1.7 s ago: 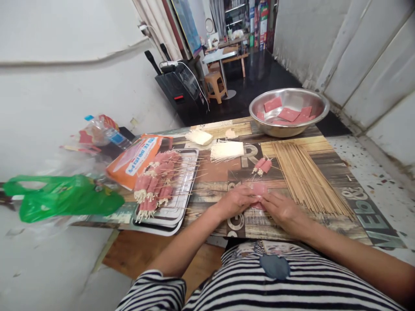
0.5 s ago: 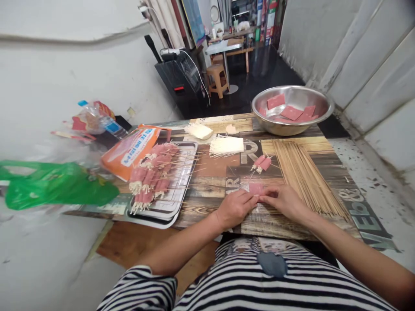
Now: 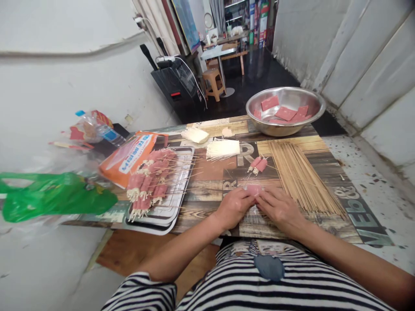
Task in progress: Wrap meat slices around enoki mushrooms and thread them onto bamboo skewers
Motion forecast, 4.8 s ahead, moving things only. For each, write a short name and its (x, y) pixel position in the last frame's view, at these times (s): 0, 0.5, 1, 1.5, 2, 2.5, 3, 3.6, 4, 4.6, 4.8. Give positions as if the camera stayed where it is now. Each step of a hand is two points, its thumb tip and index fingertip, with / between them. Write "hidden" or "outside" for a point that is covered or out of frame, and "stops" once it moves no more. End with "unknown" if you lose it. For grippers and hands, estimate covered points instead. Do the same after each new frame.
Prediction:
pink meat slice for an enoki roll: (254, 191) (253, 191) (253, 191) (248, 189) (250, 190) (246, 187) (249, 187) (248, 184) (254, 185) stops
bamboo skewer with meat and enoki rolls: (259, 163) (259, 163) (259, 163) (259, 163) (259, 163) (259, 163) (259, 163) (259, 163) (259, 165) (265, 157) (268, 168)
left hand: (258, 202)/(258, 201) (252, 205)/(254, 201) (256, 198)/(253, 201) (251, 200)/(252, 196) (251, 197)/(247, 202) (246, 200)/(250, 197) (248, 195)/(250, 191) (248, 188)/(249, 190) (251, 188)/(252, 186) (253, 186)/(253, 185) (254, 184)/(252, 187)
right hand: (261, 205)/(254, 199) (255, 203)/(253, 203) (255, 200)/(251, 197) (250, 195)/(250, 201) (253, 200)/(247, 199) (249, 195)/(253, 199) unknown

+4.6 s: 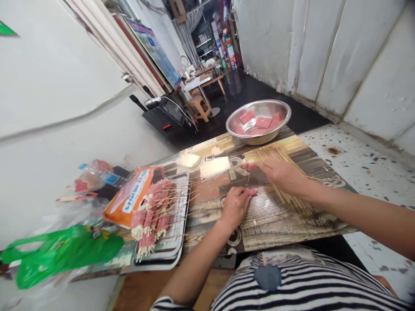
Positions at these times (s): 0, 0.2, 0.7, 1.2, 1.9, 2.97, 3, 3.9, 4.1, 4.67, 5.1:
pink meat slice for an enoki roll: (252, 192) (251, 191) (251, 189) (251, 190) (251, 189) (252, 191) (252, 191) (236, 175) (238, 179) stops
bamboo skewer with meat and enoki rolls: (250, 166) (252, 177) (270, 205) (269, 207) (269, 206) (261, 201) (260, 201) (242, 176) (244, 181) stops
left hand: (251, 195)/(251, 194) (251, 193)/(251, 196) (254, 190)/(251, 195) (251, 192)/(249, 197) (252, 191)/(250, 196) (251, 192)/(250, 199) (251, 192)/(249, 199) (245, 182)/(244, 185) (243, 184)/(241, 185) (250, 185)/(242, 182) (249, 185)/(241, 184)
right hand: (261, 173)/(253, 170) (273, 187)/(264, 186) (293, 213)/(282, 210) (293, 221)/(278, 209) (294, 220)/(280, 208) (285, 214)/(271, 204) (284, 213)/(270, 203) (260, 174)/(262, 179) (282, 158)/(288, 162) (299, 163)/(305, 168) (287, 191)/(283, 192)

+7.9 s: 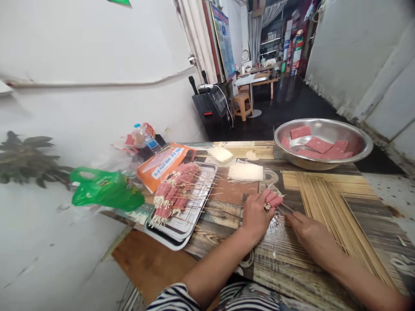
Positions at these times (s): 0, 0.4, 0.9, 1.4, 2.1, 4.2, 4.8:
pink meat slice for an enoki roll: (269, 197) (269, 198) (247, 174) (222, 148) (241, 143) (238, 146) (238, 146)
bamboo skewer with meat and enoki rolls: (275, 200) (275, 201) (253, 178) (229, 151) (245, 143) (241, 148) (241, 148)
thin bamboo skewer: (282, 213) (281, 210) (266, 185) (250, 156) (255, 147) hidden hidden
left hand: (273, 208)/(270, 191) (275, 210)/(271, 192) (244, 224)/(243, 211) (245, 228)/(243, 215) (242, 234)/(244, 221) unknown
right hand: (296, 220)/(286, 222) (288, 213)/(288, 216) unknown

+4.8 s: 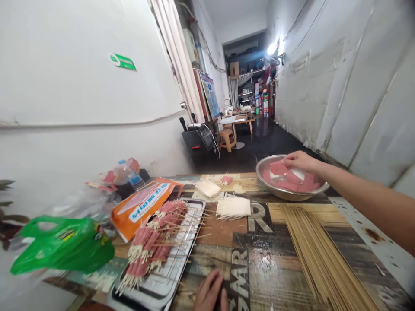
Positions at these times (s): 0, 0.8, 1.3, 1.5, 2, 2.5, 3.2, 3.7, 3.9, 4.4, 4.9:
rectangular pink meat slice: (279, 168) (264, 250) stops
small bunch of enoki mushrooms: hidden hidden hidden hidden (242, 198) (240, 204) (244, 202) (246, 202) (246, 203) (252, 196) (255, 191)
left hand: (220, 284)/(223, 270) (225, 289)/(228, 272) (227, 292)/(231, 274) (231, 291)/(235, 272) (229, 279)/(233, 262) (252, 208)/(250, 217) (256, 215)/(252, 214) (256, 219)/(256, 224) (256, 221)/(256, 224) (250, 220)/(249, 224) unknown
right hand: (278, 161)/(280, 165) (256, 216)/(256, 217) (251, 211)/(252, 212) (253, 211)/(255, 213) (251, 202)/(254, 206) (247, 221)/(254, 224) (251, 216)/(256, 220) (255, 221)/(256, 224) (256, 221)/(259, 225) (260, 209)/(262, 212) (269, 189)/(271, 194)

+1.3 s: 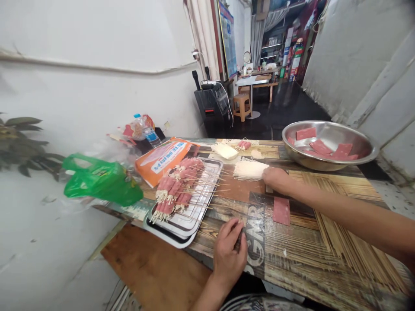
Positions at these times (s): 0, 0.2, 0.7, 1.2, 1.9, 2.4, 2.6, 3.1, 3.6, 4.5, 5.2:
small bunch of enoki mushrooms: hidden hidden (257, 165) (259, 169) (264, 167) (264, 168) (265, 169) (271, 164) (276, 158) (277, 174) (283, 180)
left hand: (239, 236)/(243, 224) (242, 236)/(247, 223) (241, 227)/(246, 216) (272, 173)/(267, 182) (275, 180)/(269, 179) (273, 185)/(271, 189) (272, 186)/(271, 189) (264, 185)/(263, 189) unknown
right hand: (265, 178)/(265, 180) (267, 178)/(267, 180) (266, 170)/(269, 174) (265, 184)/(270, 188) (270, 181)/(274, 185) (272, 186)/(273, 189) (273, 186)/(276, 190) (277, 176)/(279, 179) (293, 157)/(293, 162) (281, 181)/(287, 185) (281, 181)/(282, 186)

